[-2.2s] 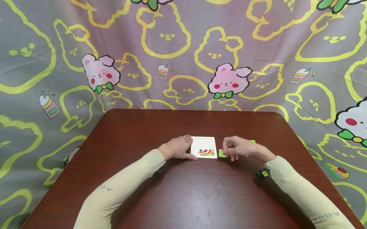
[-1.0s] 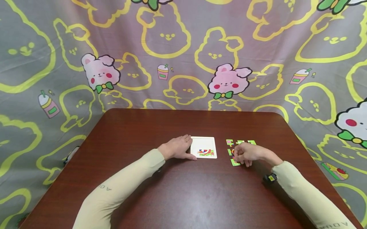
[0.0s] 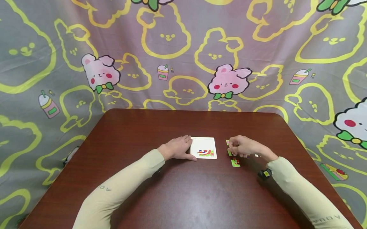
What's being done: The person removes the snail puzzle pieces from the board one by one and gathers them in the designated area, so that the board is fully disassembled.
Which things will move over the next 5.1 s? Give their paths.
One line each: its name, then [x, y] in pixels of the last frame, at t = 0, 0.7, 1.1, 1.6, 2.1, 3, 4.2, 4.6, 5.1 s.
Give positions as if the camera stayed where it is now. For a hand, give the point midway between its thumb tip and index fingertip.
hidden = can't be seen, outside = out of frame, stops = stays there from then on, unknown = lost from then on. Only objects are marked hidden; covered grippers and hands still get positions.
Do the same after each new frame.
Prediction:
right hand: [231, 151] [213, 149] [208, 151] [207, 154] stops

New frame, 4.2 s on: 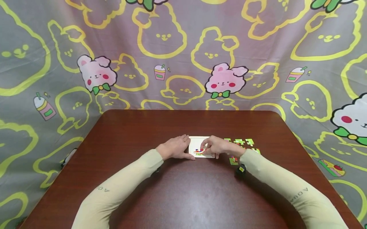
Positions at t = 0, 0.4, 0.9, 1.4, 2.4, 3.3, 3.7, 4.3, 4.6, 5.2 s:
striped snail shell puzzle piece: [199, 152] [199, 152] [199, 151] [200, 151] [216, 146] [236, 154] [243, 159] [247, 163] stops
right hand: [202, 153] [202, 153] [202, 152] [203, 151] [220, 147] [240, 154] [246, 158] stops

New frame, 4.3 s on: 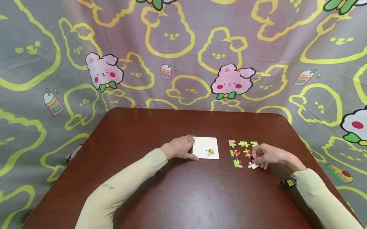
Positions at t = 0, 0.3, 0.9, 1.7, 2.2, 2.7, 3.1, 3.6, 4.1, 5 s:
red and green puzzle corner piece: [211, 153] [211, 153] [211, 153] [211, 153] [211, 153] [211, 153] [211, 152] [210, 152] [212, 151] [229, 149]
right hand: [255, 162] [254, 162] [254, 161] [232, 152] [220, 151] [213, 153] [213, 153] [213, 152] [215, 150] [232, 149]

